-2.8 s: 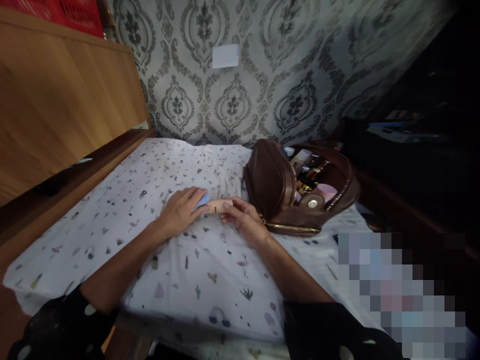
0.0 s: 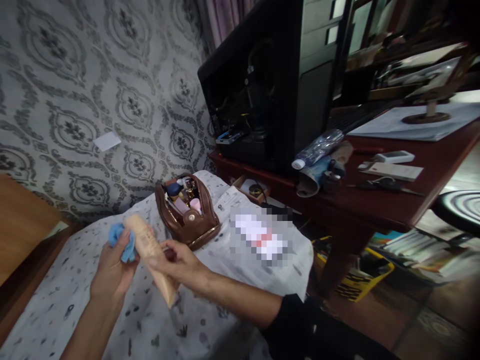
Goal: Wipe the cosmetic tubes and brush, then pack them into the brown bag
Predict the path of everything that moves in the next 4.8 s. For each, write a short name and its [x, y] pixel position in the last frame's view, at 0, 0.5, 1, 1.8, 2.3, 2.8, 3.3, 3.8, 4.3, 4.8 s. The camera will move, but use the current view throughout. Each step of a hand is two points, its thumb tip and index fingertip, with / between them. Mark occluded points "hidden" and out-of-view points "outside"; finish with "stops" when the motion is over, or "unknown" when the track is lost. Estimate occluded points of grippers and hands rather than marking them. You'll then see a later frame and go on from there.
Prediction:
beige cosmetic tube: [151, 256] [174, 189] [176, 188] [174, 188] [176, 206] [174, 207] [173, 205] [179, 211] stops
blue cleaning cloth: [122, 241] [132, 214] [137, 234] [146, 248] [150, 250] [154, 251] [154, 253] [147, 235] [157, 220] [159, 218]
left hand: [135, 227]/[131, 229] [144, 203]/[142, 204] [146, 224]/[147, 225] [154, 240]/[156, 241] [158, 243]/[160, 243] [162, 245]/[164, 247] [163, 246]/[165, 248] [154, 228]/[155, 225] [164, 216]/[162, 205] [164, 213]/[162, 200]
right hand: [143, 262]/[151, 256] [170, 193]/[176, 195] [167, 183]/[173, 185] [171, 197]/[168, 190] [182, 203]/[174, 201] [180, 219]/[175, 216] [185, 213]/[180, 211] [189, 183]/[188, 178] [178, 190]/[188, 187] [162, 194]/[180, 181]

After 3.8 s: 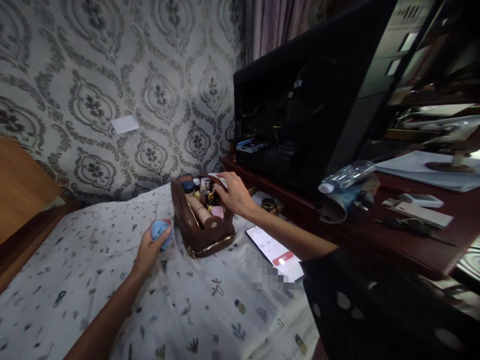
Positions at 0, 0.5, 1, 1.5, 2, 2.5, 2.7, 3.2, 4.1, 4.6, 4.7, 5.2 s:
blue cleaning cloth: [161, 232] [173, 217] [173, 214] [167, 180] [179, 170] [180, 169] [180, 170] [185, 181] [182, 202] [188, 204] [187, 205] [185, 203]
left hand: [171, 226]/[169, 222] [185, 215]/[180, 202] [185, 212]/[180, 197] [174, 174]/[170, 180] [184, 173]/[178, 171] [186, 170]/[179, 163] [187, 172]/[180, 168] [188, 181]/[195, 178] [187, 193]/[185, 185] [191, 196]/[189, 186] stops
right hand: [215, 185]/[213, 179] [201, 190]/[209, 188] [183, 191]/[200, 180] [184, 199]/[203, 178] [184, 201]/[203, 178] [185, 201]/[203, 178] [184, 201]/[203, 178] [207, 193]/[204, 192] [215, 195]/[209, 193] [198, 207]/[207, 193] [192, 212]/[205, 196] [190, 220]/[200, 199]

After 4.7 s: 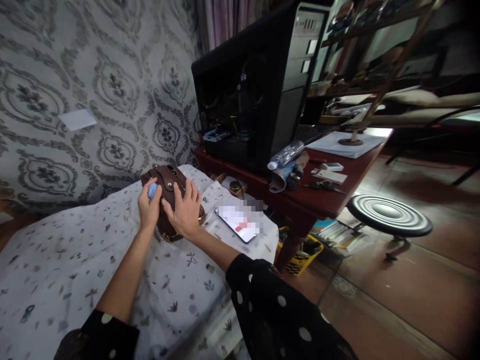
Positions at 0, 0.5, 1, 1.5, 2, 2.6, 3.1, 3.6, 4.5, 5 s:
blue cleaning cloth: [152, 190] [153, 189] [140, 198] [131, 225] stops
left hand: [160, 185]/[158, 179] [161, 186]/[159, 181] [137, 192]/[138, 187] [132, 198]/[130, 192] [151, 177]/[151, 177] [150, 178]/[154, 181] [150, 180]/[152, 180] unknown
right hand: [163, 200]/[175, 184] [162, 207]/[169, 188] [164, 208]/[170, 191] [164, 208]/[169, 190] [157, 201]/[167, 179] [154, 191]/[165, 174] [151, 195]/[163, 175] [153, 193]/[163, 177] [153, 193]/[159, 189] [153, 194]/[158, 188]

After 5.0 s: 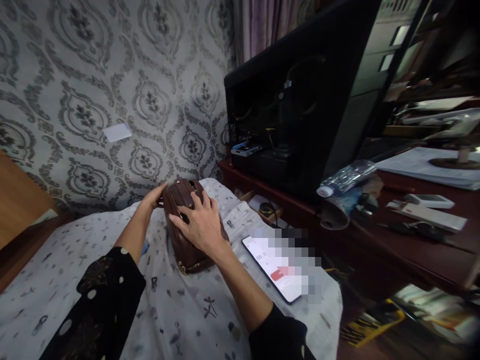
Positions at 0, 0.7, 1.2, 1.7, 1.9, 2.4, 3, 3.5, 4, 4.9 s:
left hand: [172, 180]/[170, 192] [174, 180]/[168, 185] [188, 177]/[184, 178] unknown
right hand: [171, 216]/[178, 208] [172, 216]/[179, 209] [171, 216]/[177, 209] [172, 216]/[180, 201] [171, 217]/[188, 196] [172, 217]/[188, 201] [172, 216]/[187, 202] [173, 215]/[186, 202] [174, 215]/[186, 200] [193, 217]/[199, 204]

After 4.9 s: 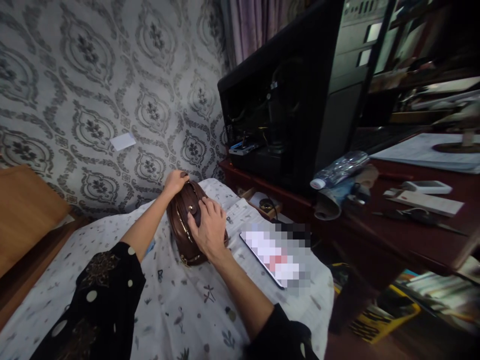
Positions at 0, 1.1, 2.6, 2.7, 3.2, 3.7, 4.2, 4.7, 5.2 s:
left hand: [188, 177]/[186, 182] [172, 190]/[167, 194] [187, 181]/[185, 186] [181, 184]/[179, 186] [171, 191]/[170, 195] [188, 190]/[190, 187] [191, 181]/[189, 189] [176, 191]/[173, 192] [169, 197]/[172, 199]
right hand: [191, 212]/[197, 201] [185, 217]/[193, 203] [189, 214]/[193, 202] [189, 214]/[193, 203] [186, 221]/[197, 204] [188, 218]/[196, 204] [189, 216]/[194, 202] [187, 222]/[194, 206] [187, 230]/[182, 217]

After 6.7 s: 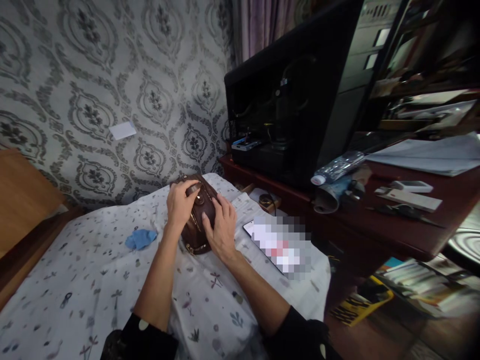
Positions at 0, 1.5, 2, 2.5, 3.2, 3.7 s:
left hand: [197, 189]/[199, 182] [189, 202]/[189, 191] [183, 186]/[185, 192] [187, 193]/[183, 202] [203, 192]/[207, 184] [203, 186]/[202, 192]
right hand: [206, 214]/[210, 198] [193, 220]/[208, 197] [196, 219]/[189, 207] [196, 219]/[187, 207] [218, 211]/[215, 202] [216, 212]/[209, 205]

